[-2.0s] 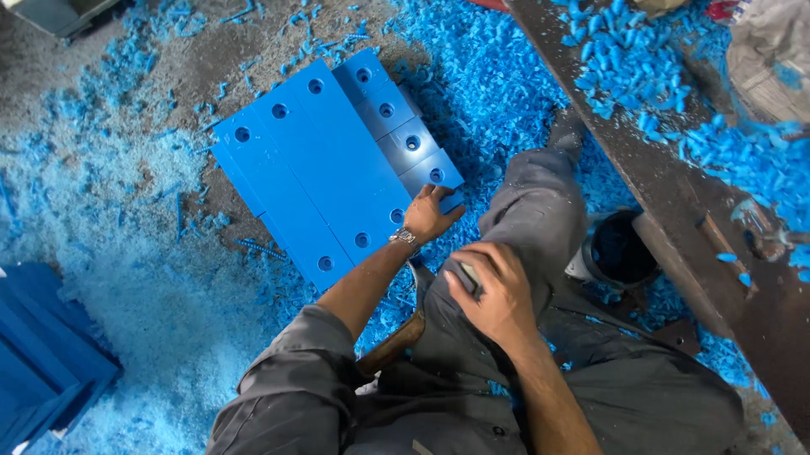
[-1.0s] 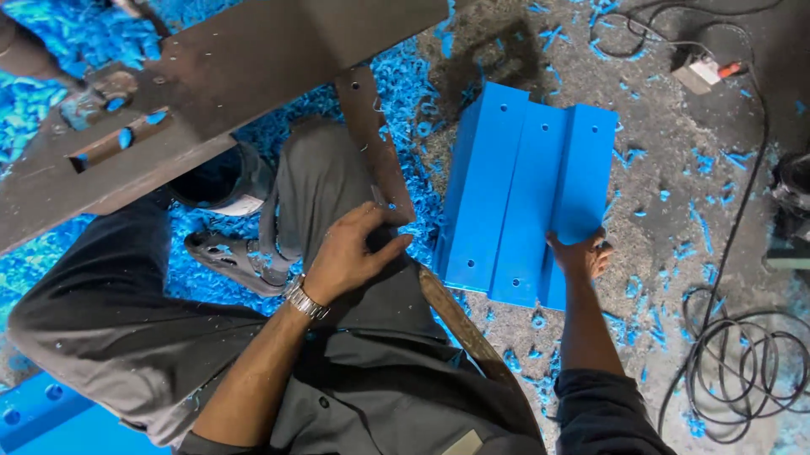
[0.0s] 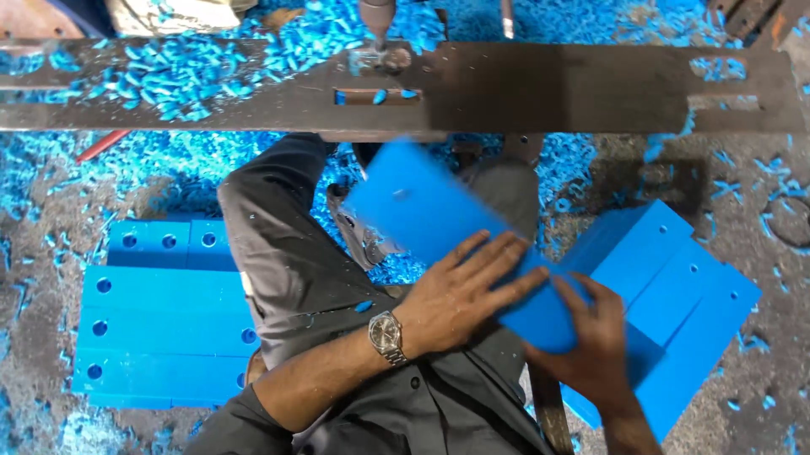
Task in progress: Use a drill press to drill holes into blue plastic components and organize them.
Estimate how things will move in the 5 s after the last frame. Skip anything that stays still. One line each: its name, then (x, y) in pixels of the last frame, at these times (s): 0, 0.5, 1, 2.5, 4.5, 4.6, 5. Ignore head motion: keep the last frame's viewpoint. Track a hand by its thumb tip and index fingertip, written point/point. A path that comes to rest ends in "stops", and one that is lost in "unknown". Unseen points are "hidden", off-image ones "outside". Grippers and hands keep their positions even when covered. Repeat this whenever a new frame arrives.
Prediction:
long blue plastic plate with two holes: (500, 269) (278, 272) (279, 273) (276, 271) (238, 221) (233, 219) (230, 191)
metal drill press feed handle: (508, 18) (508, 18) (508, 18) (508, 18) hidden (522, 20) outside
left hand: (495, 306)/(544, 267) (321, 311)/(319, 227) (330, 312)/(329, 230) (328, 310)/(331, 229) (294, 266)/(282, 192) (299, 259)/(286, 187) (317, 220)/(300, 147)
right hand: (530, 336)/(567, 273) (400, 147)/(411, 135) (409, 104)/(412, 95) (369, 116)/(384, 113) unknown

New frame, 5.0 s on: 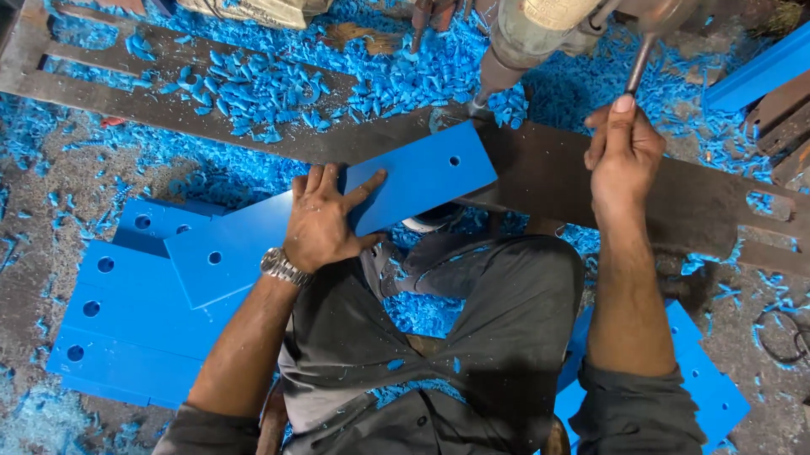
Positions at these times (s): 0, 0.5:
long blue plastic plate with two holes: (333, 212) (360, 187)
left hand: (377, 245)/(383, 173) (438, 188)/(427, 115)

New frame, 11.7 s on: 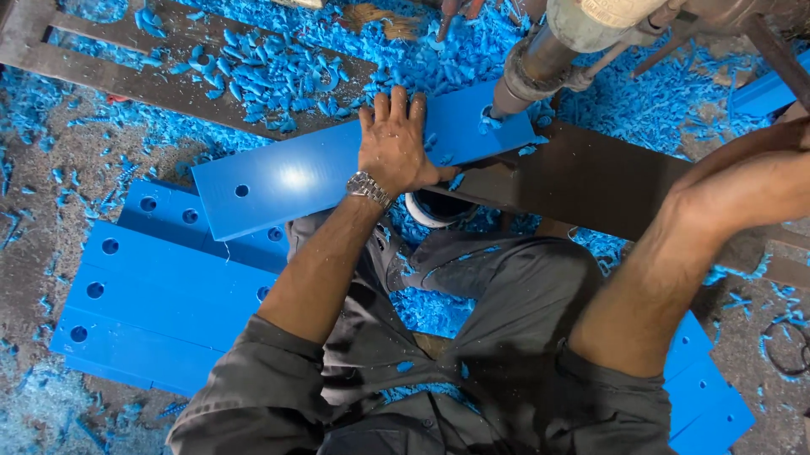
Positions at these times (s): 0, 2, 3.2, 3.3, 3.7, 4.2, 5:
long blue plastic plate with two holes: (367, 159) (367, 164) (404, 319) stops
metal drill press feed handle: (777, 61) (654, 113) hidden hidden hidden hidden hidden
left hand: (453, 176)/(413, 92) (455, 176)/(415, 97) (476, 360)/(479, 279) stops
right hand: outside/(805, 135) outside (541, 330)/(541, 318) (540, 334)/(541, 323) (537, 325)/(541, 320) stops

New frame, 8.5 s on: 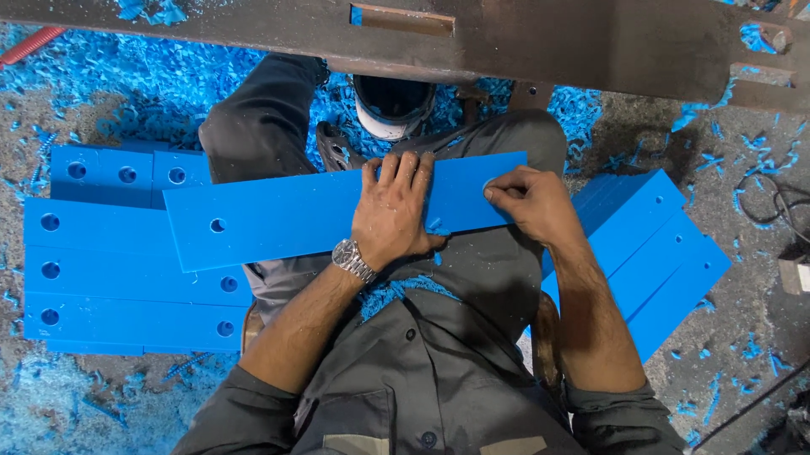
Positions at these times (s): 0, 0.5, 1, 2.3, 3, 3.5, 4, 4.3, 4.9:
long blue plastic plate with two holes: (348, 211) (347, 209) (347, 210) (350, 210) (349, 208) (350, 208) (353, 208) (339, 215) (295, 170)
left hand: (439, 241)/(427, 153) (439, 241)/(426, 154) (436, 241)/(424, 153) (439, 239)/(428, 154) (439, 241)/(428, 153) (439, 242)/(427, 152) (429, 168)/(419, 131) (332, 110)/(305, 87) (177, 237)/(124, 230)
right hand: (488, 194)/(492, 188) (479, 199)/(489, 194) (497, 195)/(502, 189) (487, 204)/(496, 196) (488, 201)/(486, 186) (498, 205)/(496, 190) (485, 196)/(495, 170) (401, 205)/(406, 164) (302, 186)/(329, 147)

